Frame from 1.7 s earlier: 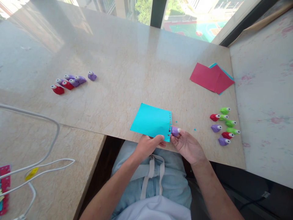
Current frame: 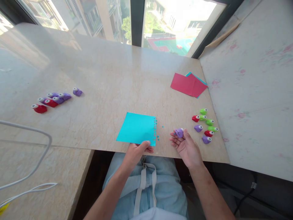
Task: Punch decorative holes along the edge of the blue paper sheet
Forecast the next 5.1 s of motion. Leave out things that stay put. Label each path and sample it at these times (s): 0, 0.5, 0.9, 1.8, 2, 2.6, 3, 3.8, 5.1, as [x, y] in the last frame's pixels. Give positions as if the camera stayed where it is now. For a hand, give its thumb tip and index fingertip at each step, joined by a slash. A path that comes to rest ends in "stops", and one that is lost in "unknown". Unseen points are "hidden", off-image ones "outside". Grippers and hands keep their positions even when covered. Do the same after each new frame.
purple craft punch: [179, 133] [191, 130] [188, 124] [188, 124] [188, 123] [200, 118] [225, 134] [198, 135] hidden
purple craft punch: [198, 128] [198, 128] [198, 128] [198, 128] [198, 128] [198, 128] [198, 128] [198, 128] [197, 120]
left hand: [150, 141]/[152, 149] [150, 142]/[152, 148] [150, 141]/[152, 148] [150, 140]/[151, 147] [150, 140]/[151, 148] [149, 138]/[150, 146] [151, 137]/[151, 145] stops
right hand: [185, 130]/[175, 132] [197, 128]/[192, 130] [191, 128]/[192, 127] [195, 130]/[198, 128] [194, 126]/[195, 123] [197, 118]/[198, 116] [221, 133]/[224, 130] [196, 138]/[198, 133] [193, 117]/[198, 110]

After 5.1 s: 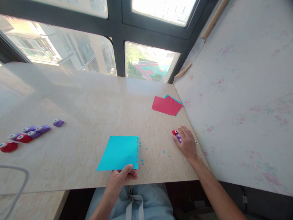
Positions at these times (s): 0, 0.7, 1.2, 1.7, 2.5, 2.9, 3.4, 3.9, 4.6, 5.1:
blue paper sheet: [120, 153] [115, 153] [103, 160] [103, 159] [101, 143] [94, 139] [95, 143] [86, 140] [103, 135] [96, 137]
purple craft punch: [34, 134] [34, 134] [34, 134] [34, 134] [34, 134] [34, 134] [34, 134] [36, 137] [31, 152] [28, 170]
left hand: [135, 165]/[135, 173] [126, 163]/[130, 168] [113, 172]/[117, 175] [114, 171]/[120, 175] [111, 150]/[119, 153] [106, 145]/[115, 146] [105, 144]/[116, 144] [91, 147]/[106, 144] [116, 139]/[120, 144] [109, 140]/[116, 143]
right hand: [174, 136]/[177, 128] [155, 162]/[152, 154] [138, 164]/[132, 163] [160, 144]/[158, 140] [131, 143]/[129, 139] [88, 131]/[83, 131] [61, 128]/[54, 122] [37, 138]/[34, 136] [28, 154]/[31, 149] [32, 172]/[29, 169]

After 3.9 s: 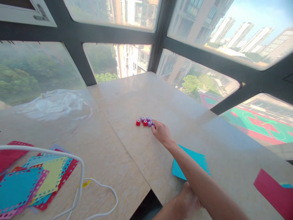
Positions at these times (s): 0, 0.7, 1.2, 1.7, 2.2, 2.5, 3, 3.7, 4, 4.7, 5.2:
blue paper sheet: [191, 164] [191, 164] [194, 165] [191, 163] [191, 163] [191, 164] [194, 164] [200, 170] [203, 173] [205, 174] [212, 175]
purple craft punch: [151, 124] [145, 132] [142, 144] stops
red craft punch: [145, 123] [145, 123] [145, 123] [145, 123] [144, 127] [147, 133] [153, 143] [246, 212] [240, 214] [240, 206] [244, 210]
left hand: [204, 182]/[213, 190] [209, 185]/[210, 194] [212, 185]/[213, 192] [207, 184]/[209, 191] [206, 183]/[210, 192] [206, 182]/[209, 191] [211, 185]/[211, 194] [224, 201]/[218, 205] [225, 203]/[218, 208] [227, 204]/[218, 208] [230, 205]/[223, 204]
right hand: [153, 126]/[151, 123] [146, 133]/[147, 130] [144, 148]/[143, 145] [150, 136]/[143, 126] [146, 131]/[145, 130] [146, 130]/[144, 128] [153, 145]/[154, 143] [262, 217]/[240, 199] outside/[239, 204] [255, 218]/[241, 201] outside/[246, 205]

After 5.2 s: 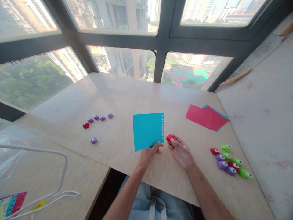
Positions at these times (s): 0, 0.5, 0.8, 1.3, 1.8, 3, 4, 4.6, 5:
blue paper sheet: [149, 130] [149, 128] [148, 128] [151, 129] [150, 130] [153, 131] [156, 130] [155, 127] [153, 127]
red craft punch: [170, 139] [169, 140] [167, 142] stops
right hand: [172, 140]/[170, 136] [170, 141]/[167, 137] [168, 143]/[165, 138] [169, 143]/[165, 138] [168, 143]/[166, 138] [167, 146]/[165, 139] [167, 145]/[166, 140] [168, 143]/[167, 140] [167, 142]/[166, 139]

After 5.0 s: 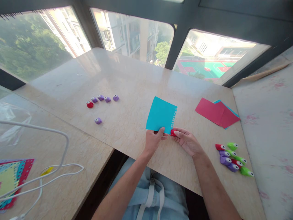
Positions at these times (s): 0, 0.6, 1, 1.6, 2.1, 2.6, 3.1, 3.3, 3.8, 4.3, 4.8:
blue paper sheet: [162, 116] [158, 116] [156, 121] [155, 121] [154, 121] [150, 122] [152, 122] [153, 121] [153, 122] [155, 121] [152, 115]
red craft punch: [174, 133] [174, 131] [172, 131] [173, 131] [172, 129] [178, 130] [180, 131] [180, 132] [177, 131] [178, 130] [175, 133]
left hand: [165, 127]/[164, 130] [167, 128]/[165, 130] [166, 127]/[165, 131] [165, 127]/[165, 131] [164, 127]/[165, 131] [161, 126]/[161, 132] [162, 127]/[161, 133] [162, 127]/[162, 133] [163, 127]/[162, 133] [162, 130]/[162, 133] [170, 134]/[167, 127]
right hand: [175, 132]/[173, 129] [175, 131]/[172, 128] [173, 129]/[172, 128] [174, 129]/[172, 127] [174, 128]/[171, 127] [181, 126]/[175, 127] [184, 128]/[178, 128] [183, 129]/[177, 128] [181, 134]/[176, 127] [182, 128]/[176, 127] [179, 130]/[172, 132]

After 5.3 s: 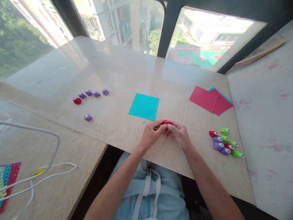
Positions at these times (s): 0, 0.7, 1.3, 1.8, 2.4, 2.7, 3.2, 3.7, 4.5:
red craft punch: [167, 123] [166, 124] [164, 125] [164, 126] [165, 125] [163, 124] [163, 125] [164, 126] [172, 128]
left hand: [167, 125]/[168, 122] [164, 126]/[167, 121] [163, 126]/[167, 125] [163, 127]/[166, 127] [163, 127]/[166, 123] [165, 127]/[166, 122] [164, 129]/[162, 121] [164, 130]/[161, 119] [168, 134]/[166, 118]
right hand: [167, 125]/[163, 124] [165, 125]/[162, 122] [164, 127]/[160, 124] [164, 128]/[161, 124] [164, 128]/[163, 122] [164, 129]/[164, 122] [168, 129]/[165, 123] [164, 131]/[165, 123] [174, 132]/[173, 125]

